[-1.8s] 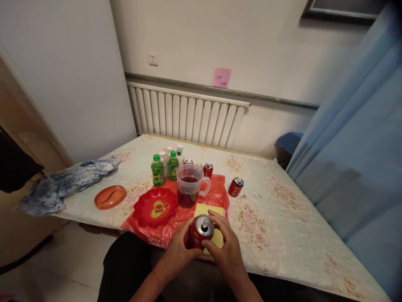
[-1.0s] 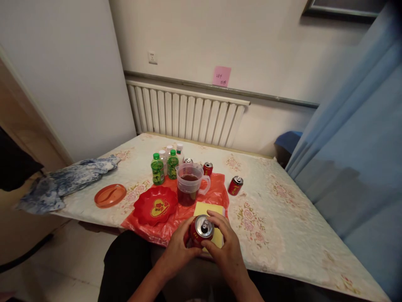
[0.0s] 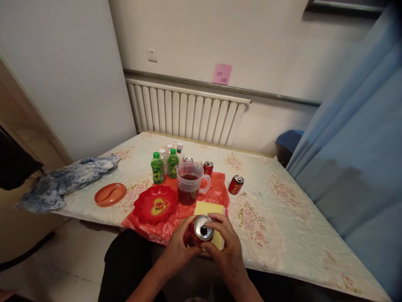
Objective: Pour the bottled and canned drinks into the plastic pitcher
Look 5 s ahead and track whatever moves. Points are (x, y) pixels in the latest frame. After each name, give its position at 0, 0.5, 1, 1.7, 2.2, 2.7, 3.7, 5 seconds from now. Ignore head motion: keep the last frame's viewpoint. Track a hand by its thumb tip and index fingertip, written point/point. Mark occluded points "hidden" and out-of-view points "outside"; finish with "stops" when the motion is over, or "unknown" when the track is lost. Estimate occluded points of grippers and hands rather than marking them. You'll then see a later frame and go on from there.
red drink can: (200, 232) (200, 231) (183, 218) (161, 181) (164, 181) (161, 181) (164, 182) (165, 183)
clear plastic pitcher: (189, 184) (189, 184) (189, 184) (189, 184) (187, 184) (183, 182) (182, 181) (176, 181)
left hand: (202, 246)/(199, 217) (201, 246)/(199, 217) (183, 231)/(179, 207) (164, 187)/(158, 176) (164, 188)/(160, 176) (162, 188)/(158, 176) (164, 190)/(160, 176) (165, 191)/(161, 177)
right hand: (205, 241)/(205, 227) (205, 240)/(204, 227) (209, 224)/(210, 209) (211, 182)/(214, 181) (206, 175)/(203, 186) (200, 174)/(202, 184) (194, 162)/(201, 176) (183, 161)/(196, 170)

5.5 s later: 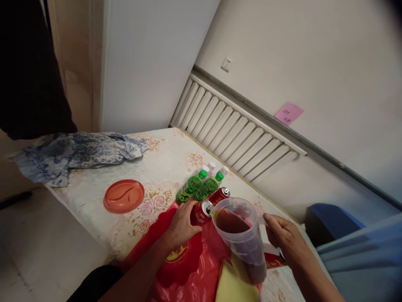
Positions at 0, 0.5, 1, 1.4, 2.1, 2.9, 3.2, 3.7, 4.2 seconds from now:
clear plastic pitcher: (242, 238) (242, 239) (242, 239) (243, 240) (242, 240) (242, 240) (241, 240) (241, 240) (238, 229)

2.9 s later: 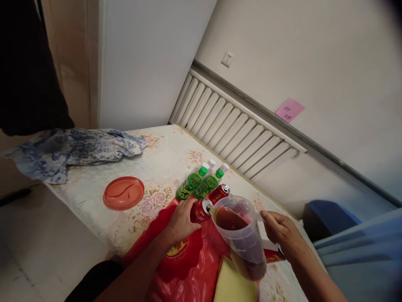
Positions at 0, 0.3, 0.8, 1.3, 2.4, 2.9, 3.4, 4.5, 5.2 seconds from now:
red drink can: (201, 211) (201, 211) (201, 211) (200, 208) (202, 211) (201, 222) (212, 258) outside (314, 301)
clear plastic pitcher: (242, 236) (241, 236) (240, 236) (237, 225) (236, 225) (237, 225) (236, 221) stops
left hand: (197, 224)/(200, 201) (197, 224)/(199, 202) (196, 224)/(198, 202) (196, 221)/(196, 199) (198, 224)/(200, 201) (197, 237)/(198, 210) (210, 280)/(207, 240) outside (234, 294)/(236, 283)
right hand: (259, 210)/(272, 231) (258, 210)/(271, 230) (257, 211)/(270, 230) (268, 213)/(273, 233) (267, 233)/(264, 245) (268, 233)/(262, 243) unknown

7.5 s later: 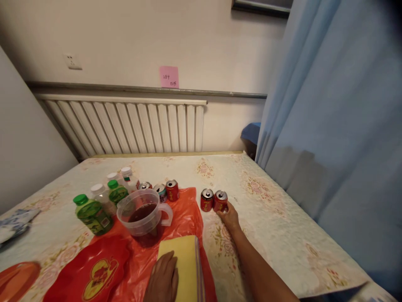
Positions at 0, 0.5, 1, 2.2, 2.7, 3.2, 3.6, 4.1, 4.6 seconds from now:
red drink can: (172, 190) (172, 190) (172, 190) (171, 190) (176, 192) (191, 215) (188, 252) (162, 288) (125, 260)
right hand: (218, 211)/(221, 201) (218, 211)/(223, 199) (223, 216)/(228, 206) (168, 195)/(171, 182) (173, 194)/(175, 182) (191, 216)/(195, 199) (190, 260)/(191, 232) outside/(160, 261) (162, 257)/(169, 230)

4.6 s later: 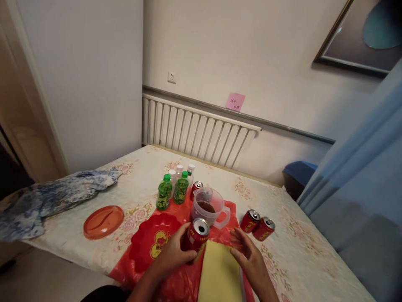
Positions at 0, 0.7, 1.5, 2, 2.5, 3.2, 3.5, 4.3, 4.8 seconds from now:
clear plastic pitcher: (207, 209) (205, 212) (204, 213) (204, 213) (203, 212) (200, 210) (203, 208) (201, 215) (201, 215)
red drink can: (195, 236) (178, 213) (176, 212) (176, 212) (175, 213) (174, 211) stops
left hand: (193, 254)/(195, 223) (178, 224)/(180, 205) (176, 223)/(178, 201) (175, 224)/(178, 203) (174, 224)/(177, 204) (173, 224)/(175, 203) stops
right hand: (232, 248)/(233, 228) (229, 211)/(222, 215) (228, 209)/(227, 222) (228, 210)/(227, 222) (226, 208)/(226, 221) (223, 203)/(226, 215) (227, 197)/(232, 208) (220, 193)/(229, 208) (216, 192)/(227, 205)

